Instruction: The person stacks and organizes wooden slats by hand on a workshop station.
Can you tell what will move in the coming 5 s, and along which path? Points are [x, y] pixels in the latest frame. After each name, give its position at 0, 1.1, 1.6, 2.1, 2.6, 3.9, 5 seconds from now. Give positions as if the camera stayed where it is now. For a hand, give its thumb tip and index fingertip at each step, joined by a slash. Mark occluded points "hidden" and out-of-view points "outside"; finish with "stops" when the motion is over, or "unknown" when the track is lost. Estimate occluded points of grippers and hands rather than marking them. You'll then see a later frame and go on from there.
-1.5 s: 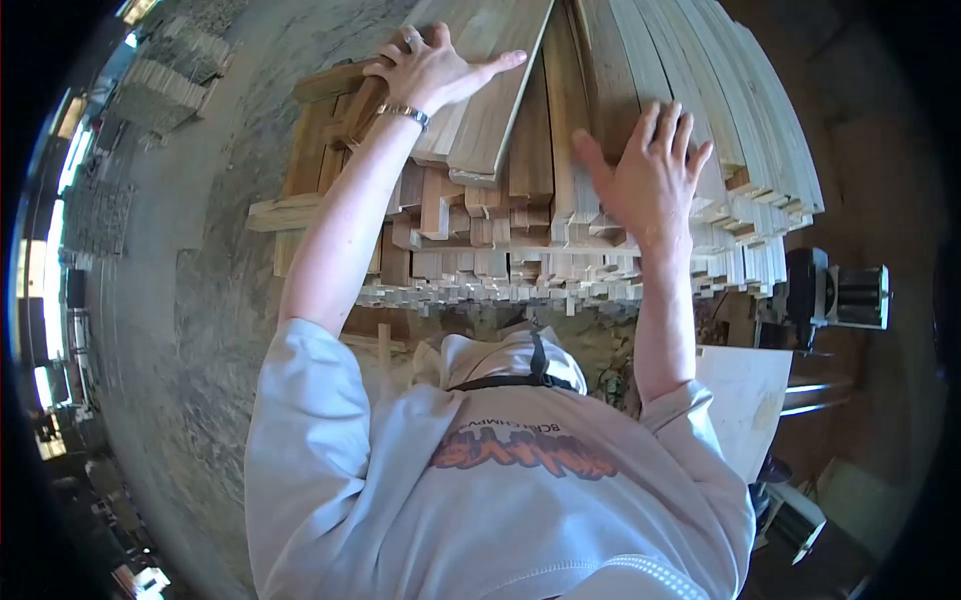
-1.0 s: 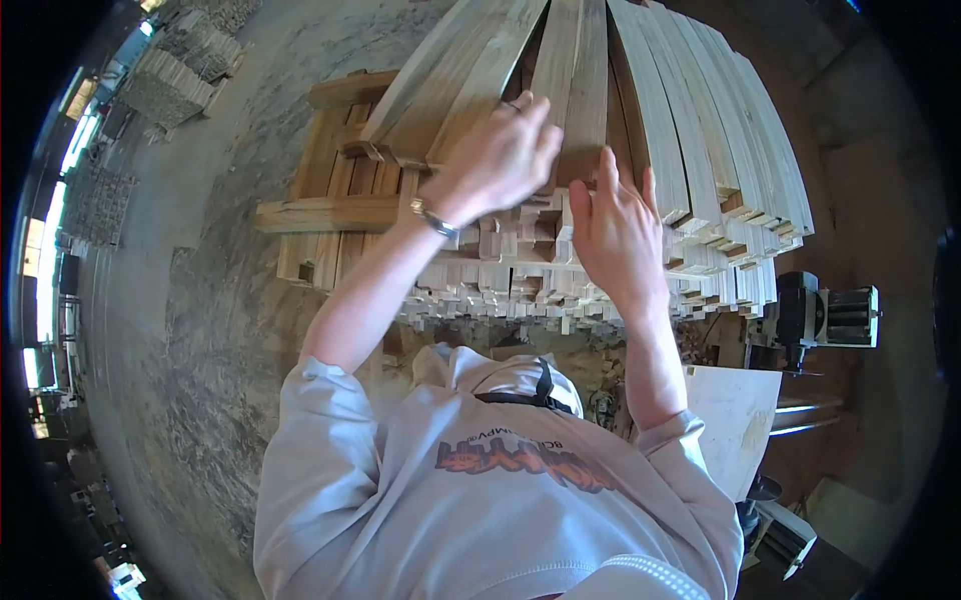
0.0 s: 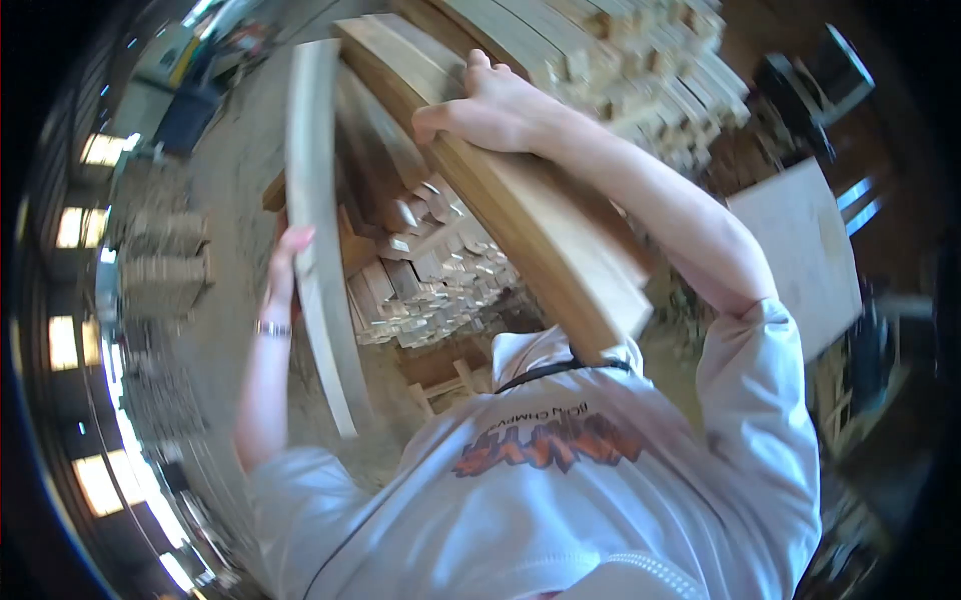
bundle of pale wooden slats: [320, 232] [840, 268] [801, 281] [803, 264] [803, 264] [799, 268] [793, 270]
bundle of brownish wooden slats: [495, 180] [790, 312] [783, 297] [772, 286] [759, 290] [748, 295] [748, 295]
left hand: [299, 245]/[303, 231] [837, 274]/[856, 238] [796, 287]/[832, 281] [744, 192]/[728, 193] [721, 198]/[714, 200] [751, 175]/[739, 185] [767, 174]/[760, 177]
right hand: [422, 134]/[483, 71] [775, 296]/[799, 270] [809, 353]/[821, 360] [796, 388]/[786, 394] [791, 389]/[780, 387] [812, 367]/[801, 367] [827, 351]/[817, 354]

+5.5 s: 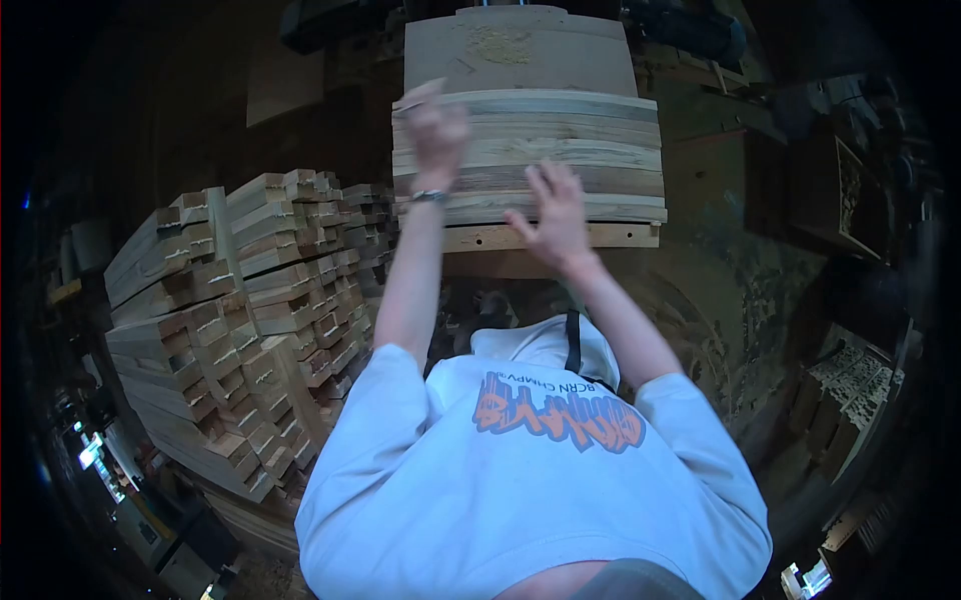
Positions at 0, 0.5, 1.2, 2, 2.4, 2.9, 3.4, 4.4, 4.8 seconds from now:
bundle of pale wooden slats: [529, 130] [522, 62] outside outside outside [521, 70] [525, 111] [591, 494] [638, 511]
bundle of brownish wooden slats: [529, 195] [526, 130] [515, 15] outside outside [523, 127] [532, 189] [544, 255] [536, 464]
sliding saw table with wooden fence: [522, 120] [520, 62] outside outside outside [519, 70] [510, 119] stops
left hand: [462, 104]/[441, 81] [528, 49]/[515, 33] outside outside outside [543, 68]/[537, 38] [522, 150]/[540, 79] [629, 478]/[567, 481] [648, 498]/[637, 505]
right hand: [511, 214]/[535, 168] [499, 135]/[519, 107] [487, 10]/outside outside [483, 0]/outside [505, 138]/[538, 99] [597, 121]/[628, 92] [588, 273]/[534, 238] [562, 462]/[528, 454]

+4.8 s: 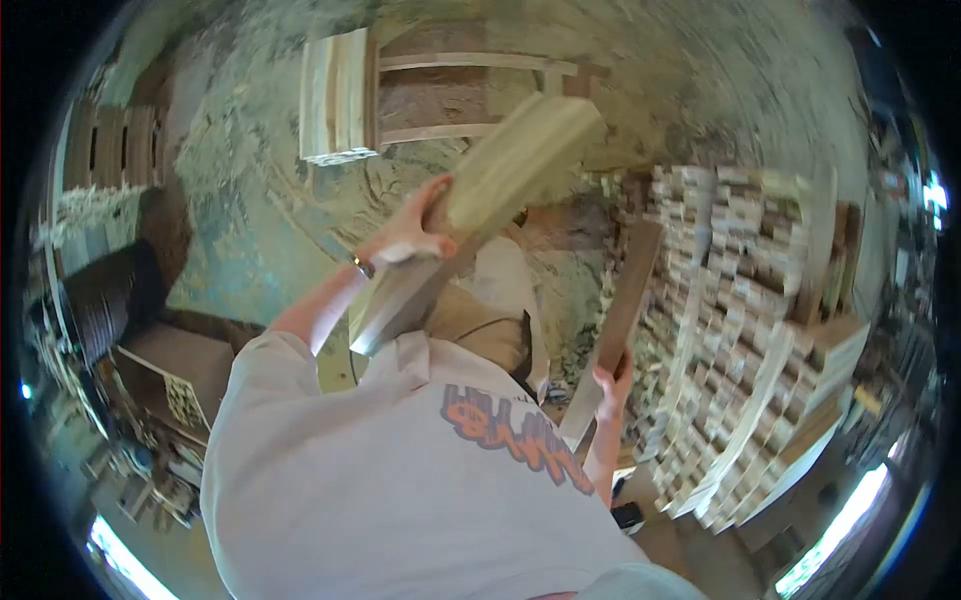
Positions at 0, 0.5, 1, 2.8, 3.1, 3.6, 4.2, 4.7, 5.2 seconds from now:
bundle of pale wooden slats: [466, 217] [402, 89] [317, 99] [453, 66] hidden hidden hidden hidden hidden
bundle of brownish wooden slats: [616, 337] [487, 92] [382, 79] hidden hidden hidden hidden hidden hidden
bundle of tan curved wooden slats: hidden hidden hidden hidden [843, 388] [819, 366] [817, 373] [813, 363] [785, 403]
left hand: [450, 252]/[447, 175] [413, 100]/[384, 92] [329, 94]/[294, 97] [595, 113]/[588, 71] [805, 411]/[828, 393] [810, 381]/[849, 346] [799, 412]/[838, 368] [814, 406]/[840, 371] [726, 429]/[793, 404]
right hand: [595, 370]/[618, 344] [479, 100]/[497, 96] [367, 91]/[396, 82] [580, 236]/[581, 217] [721, 380]/[714, 372] [740, 379]/[734, 356] [750, 375]/[743, 349] [751, 373]/[743, 345] [754, 413]/[790, 372]

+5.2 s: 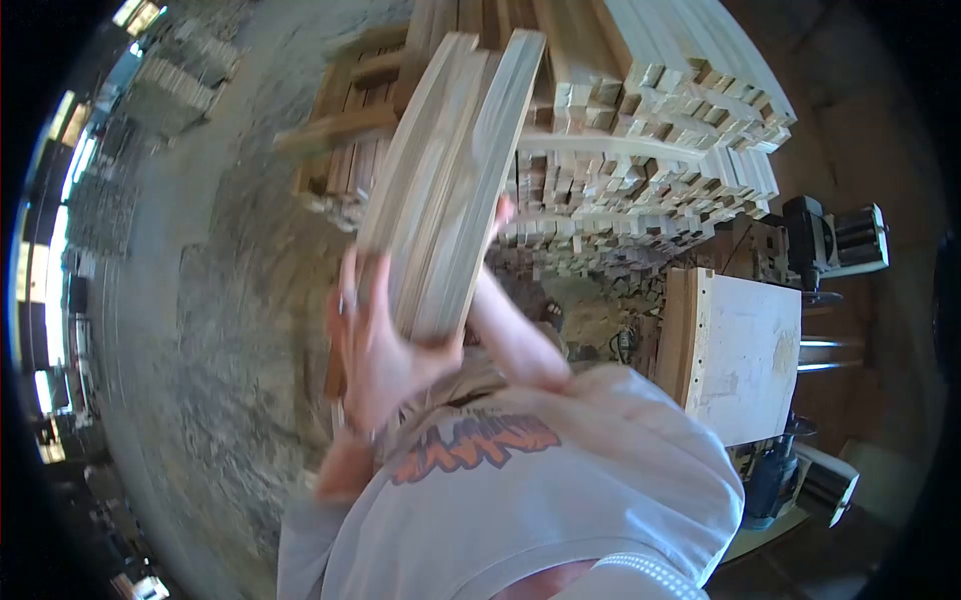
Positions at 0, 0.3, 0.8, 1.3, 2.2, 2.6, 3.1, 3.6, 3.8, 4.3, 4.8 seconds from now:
bundle of tan curved wooden slats: [446, 187] [597, 218] [799, 335] [750, 344] [733, 348] [712, 363] [715, 376] [712, 365] stops
bundle of greenish curved wooden slats: hidden hidden [550, 41] [554, 5] [459, 3] [783, 60] [762, 371] [748, 363] stops
left hand: [452, 338]/[380, 256] [506, 394]/[492, 254] [625, 86]/[617, 70] [562, 46]/[546, 10] outside [766, 66]/[801, 26] [764, 356]/[786, 375] [713, 261]/[708, 264] [717, 259]/[712, 268] [726, 265]/[719, 268] [739, 270]/[732, 269]
right hand: [511, 194]/[442, 155] [645, 288]/[598, 159] [798, 366]/[789, 343] [728, 365]/[771, 354] [732, 411]/[741, 436] [703, 437]/[684, 449] [703, 449]/[685, 457] [678, 467]/[673, 463] [688, 470]/[681, 460] [708, 453]/[696, 452] [713, 457]/[700, 457]

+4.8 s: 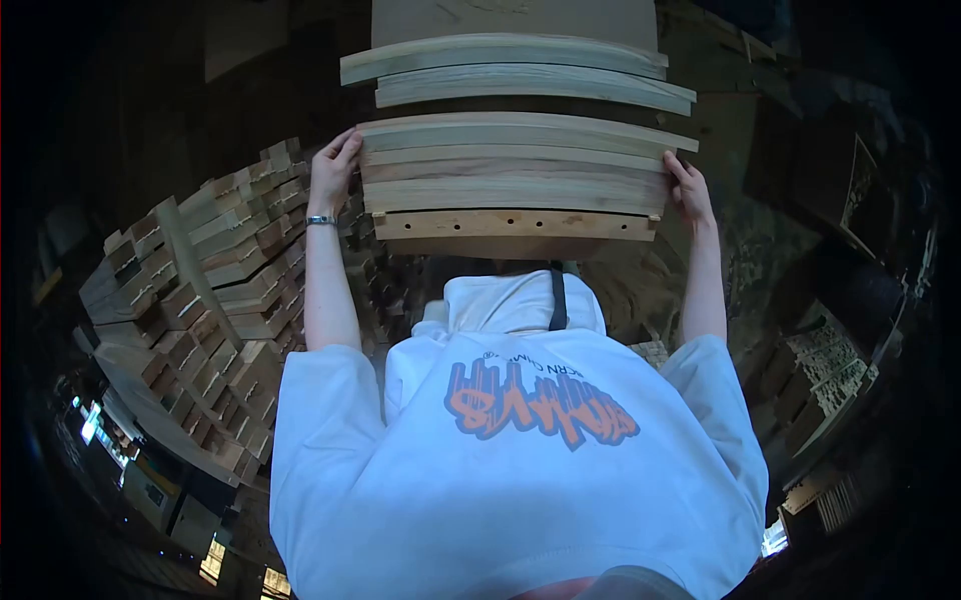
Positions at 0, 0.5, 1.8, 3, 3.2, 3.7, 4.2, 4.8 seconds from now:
sliding saw table with wooden fence: [515, 105] [515, 105] [515, 105] [515, 105] [515, 105] [515, 105] [514, 81] outside
bundle of tan curved wooden slats: [518, 168] [516, 167] [516, 167] [516, 167] [516, 167] [516, 167] [517, 167] [512, 35]
bundle of greenish curved wooden slats: [518, 72] [510, 72] [512, 91] [516, 91] [518, 89] [521, 87] [518, 96] outside
left hand: [357, 134]/[360, 128] [370, 85]/[369, 92] [357, 95]/[370, 99] [355, 87]/[359, 84] [357, 89]/[361, 88] [354, 97]/[360, 93] [527, 80]/[517, 53] outside
right hand: [666, 150]/[661, 153] [675, 94]/[668, 98] [661, 127]/[659, 134] [663, 98]/[657, 104] [663, 101]/[658, 102] [667, 132]/[662, 118] [485, 214]/[505, 176] [491, 45]/[509, 22]

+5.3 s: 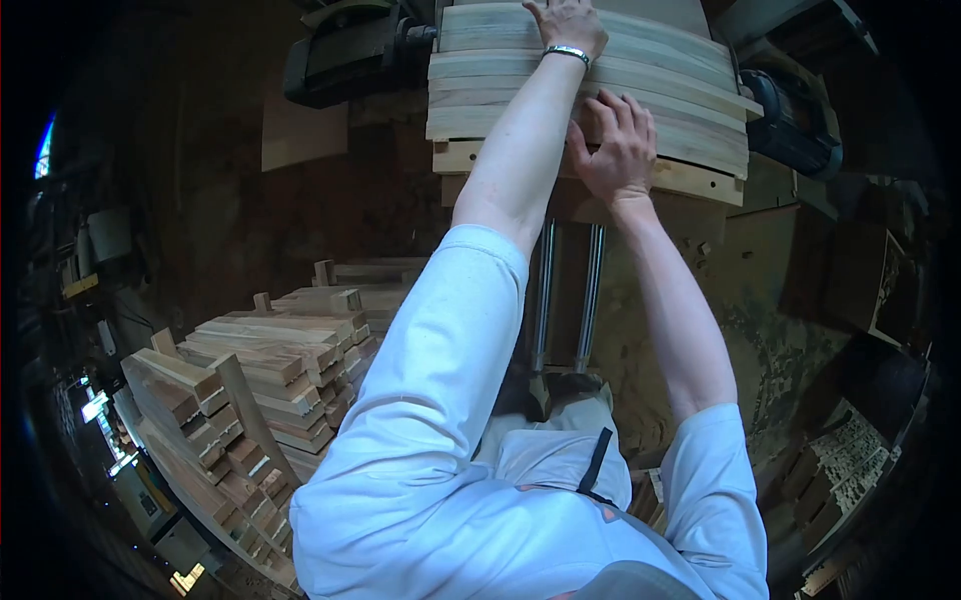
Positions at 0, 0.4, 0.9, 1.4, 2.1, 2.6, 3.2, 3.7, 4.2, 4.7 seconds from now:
sliding saw table with wooden fence: [586, 60] [586, 32] [585, 2] [593, 61] [601, 252] [601, 252] [601, 252] hidden hidden hidden
bundle of tan curved wooden slats: [586, 120] [585, 78] [586, 36] [598, 147] [573, 389] [583, 387] [666, 448] [518, 558] [624, 534] [628, 496]
bundle of greenish curved wooden slats: [583, 48] [584, 22] outside [593, 71] [585, 302] [606, 311] [552, 599] outside [672, 549] [679, 523]
left hand: [589, 15]/[582, 3] outside outside [589, 35]/[579, 18] [610, 337]/[615, 279] [604, 352]/[626, 239] outside/[517, 592] outside [679, 554]/[682, 542] [670, 527]/[670, 512]
right hand: [572, 125]/[592, 102] [571, 81]/[592, 59] [562, 35]/[598, 6] [563, 160]/[607, 115] [706, 305]/[730, 303] [575, 419]/[595, 361] [643, 470]/[590, 445] [534, 567]/[531, 553] [633, 540]/[623, 534] [630, 504]/[628, 495]

